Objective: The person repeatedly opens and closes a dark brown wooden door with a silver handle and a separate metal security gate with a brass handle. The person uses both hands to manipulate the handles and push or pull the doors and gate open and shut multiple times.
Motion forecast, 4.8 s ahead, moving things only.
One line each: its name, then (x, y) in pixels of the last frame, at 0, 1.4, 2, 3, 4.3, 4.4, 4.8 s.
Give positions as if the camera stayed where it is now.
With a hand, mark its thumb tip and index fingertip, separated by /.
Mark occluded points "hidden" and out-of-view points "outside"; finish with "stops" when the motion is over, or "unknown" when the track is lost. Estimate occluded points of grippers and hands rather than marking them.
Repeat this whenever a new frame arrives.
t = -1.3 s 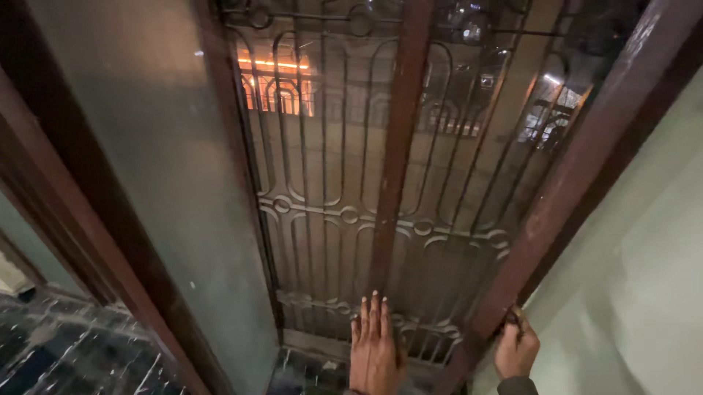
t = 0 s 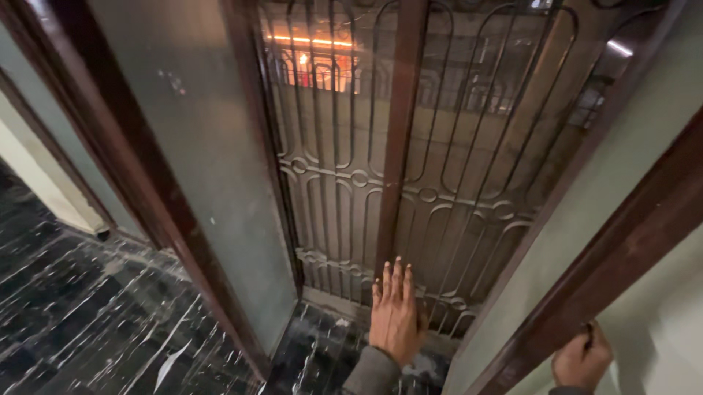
left hand: (418, 311)/(403, 268) (276, 377)/(246, 340) outside outside outside outside outside
right hand: (584, 327)/(577, 320) (370, 338)/(381, 306) outside/(232, 356) outside outside outside outside

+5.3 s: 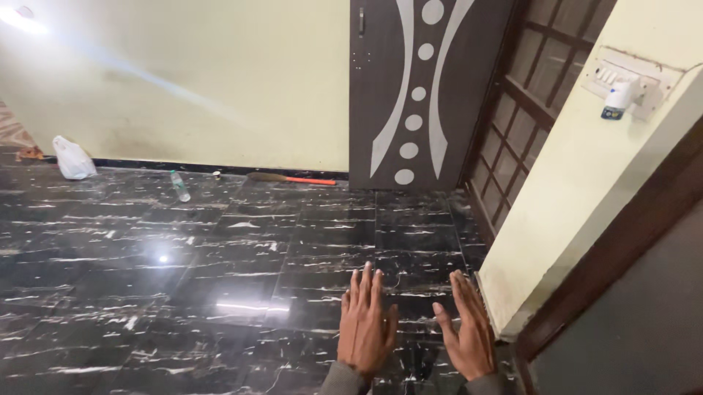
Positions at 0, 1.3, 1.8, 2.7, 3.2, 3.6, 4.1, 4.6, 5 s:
dark brown patterned door with silver handle: (423, 82) (423, 82) (423, 82) (423, 82) (423, 82) (423, 82) (423, 82) (415, 5) (414, 6)
left hand: (392, 307)/(374, 272) (382, 117)/(372, 98) (373, 95)/(363, 81) (357, 69)/(352, 57) (358, 60)/(353, 48) (356, 59)/(350, 46) (355, 55)/(350, 44) (355, 53)/(351, 47) (349, 45)/(349, 43)
right hand: (438, 304)/(456, 273) (406, 123)/(417, 105) (395, 93)/(403, 77) (371, 54)/(380, 38) (365, 53)/(374, 38) (363, 51)/(372, 37) (369, 42)/(378, 32) (374, 34)/(378, 39) (377, 31)/(378, 40)

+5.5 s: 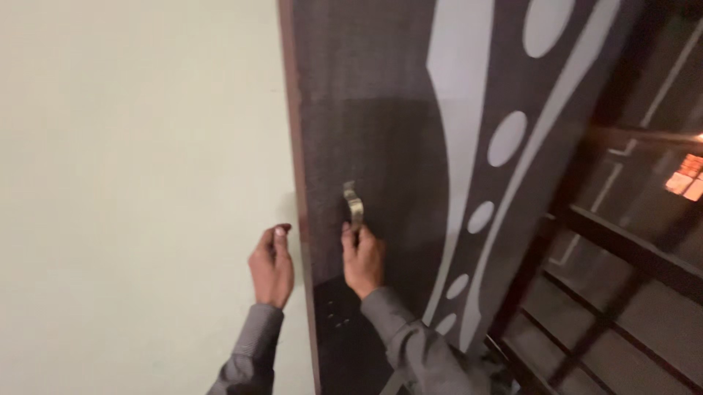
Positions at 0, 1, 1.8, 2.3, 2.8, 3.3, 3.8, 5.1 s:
dark brown patterned door with silver handle: (434, 187) (382, 153) (444, 169) (563, 214) (609, 194) (650, 191) (691, 209) outside
left hand: (279, 231)/(286, 229) (312, 211)/(326, 218) (412, 230)/(433, 251) (544, 256)/(539, 295) (662, 280)/(648, 319) outside outside outside
right hand: (346, 226)/(347, 237) (359, 236)/(361, 248) (475, 263)/(475, 273) (637, 322)/(640, 307) outside outside outside outside

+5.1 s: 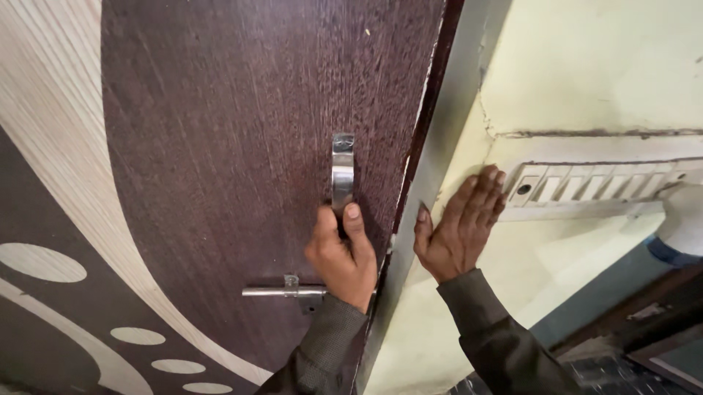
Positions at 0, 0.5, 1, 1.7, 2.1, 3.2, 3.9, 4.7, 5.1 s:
dark brown patterned door with silver handle: (187, 192) (193, 166) (192, 174) (207, 197) hidden hidden hidden hidden hidden
left hand: (353, 207)/(350, 216) (354, 174)/(350, 188) (349, 173)/(346, 186) (344, 200)/(334, 191) (332, 297)/(318, 274) outside outside outside outside
right hand: (425, 206)/(474, 176) (428, 204)/(478, 176) (422, 206)/(469, 176) (416, 223)/(461, 188) (401, 316)/(422, 273) outside outside unknown

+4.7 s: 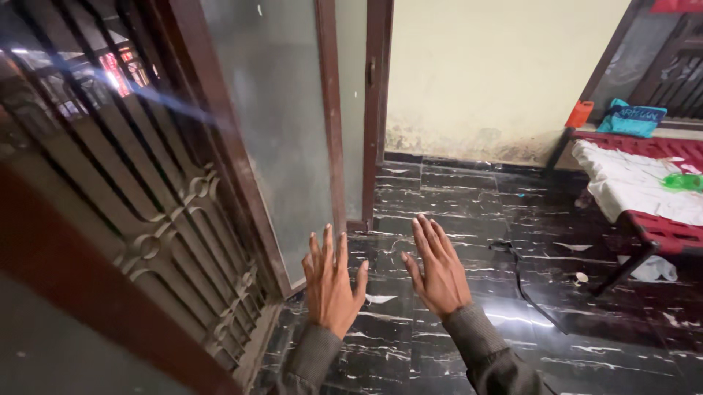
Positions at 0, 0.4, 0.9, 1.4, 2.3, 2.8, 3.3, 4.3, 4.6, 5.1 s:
wood-framed frosted glass panel with brass handle: (283, 143) (283, 143) (283, 143) (283, 143) (283, 143) (275, 81) (266, 78) (258, 71) (262, 71) (271, 64)
left hand: (363, 264)/(338, 232) (371, 245)/(346, 219) (373, 213)/(346, 191) (370, 178)/(346, 161) (342, 168)/(317, 158) (342, 149)/(320, 143) (335, 139)/(315, 135) (329, 139)/(311, 136) (327, 140)/(308, 136) (322, 138)/(302, 134)
right hand: (404, 255)/(416, 218) (410, 233)/(418, 200) (412, 187)/(416, 155) (405, 153)/(406, 129) (360, 124)/(353, 118) (338, 113)/(329, 112) (320, 111)/(313, 113) (322, 140)/(316, 143) (323, 146)/(326, 152) (319, 134)/(314, 139)

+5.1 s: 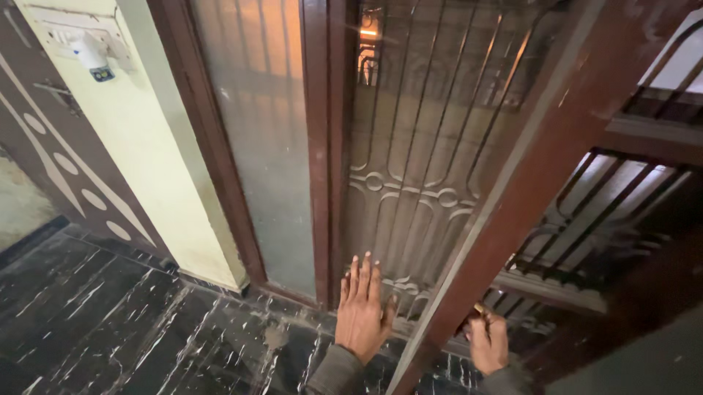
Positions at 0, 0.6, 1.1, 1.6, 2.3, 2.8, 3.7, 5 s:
wood-framed frosted glass panel with brass handle: (522, 197) (536, 194) (534, 174) (525, 178) (526, 202) (535, 215) (512, 214) (496, 221)
left hand: (389, 297)/(373, 265) (381, 289)/(361, 253) (380, 279)/(360, 248) (380, 275)/(362, 246) (347, 262)/(332, 230) (339, 260)/(327, 227) (342, 252)/(332, 231) (346, 247)/(334, 223)
right hand: (473, 314)/(460, 308) (463, 292)/(457, 298) (434, 281)/(434, 277) (419, 281)/(420, 281) (385, 290)/(386, 296) (374, 281)/(376, 289) (367, 266)/(367, 277) (367, 259)/(372, 261)

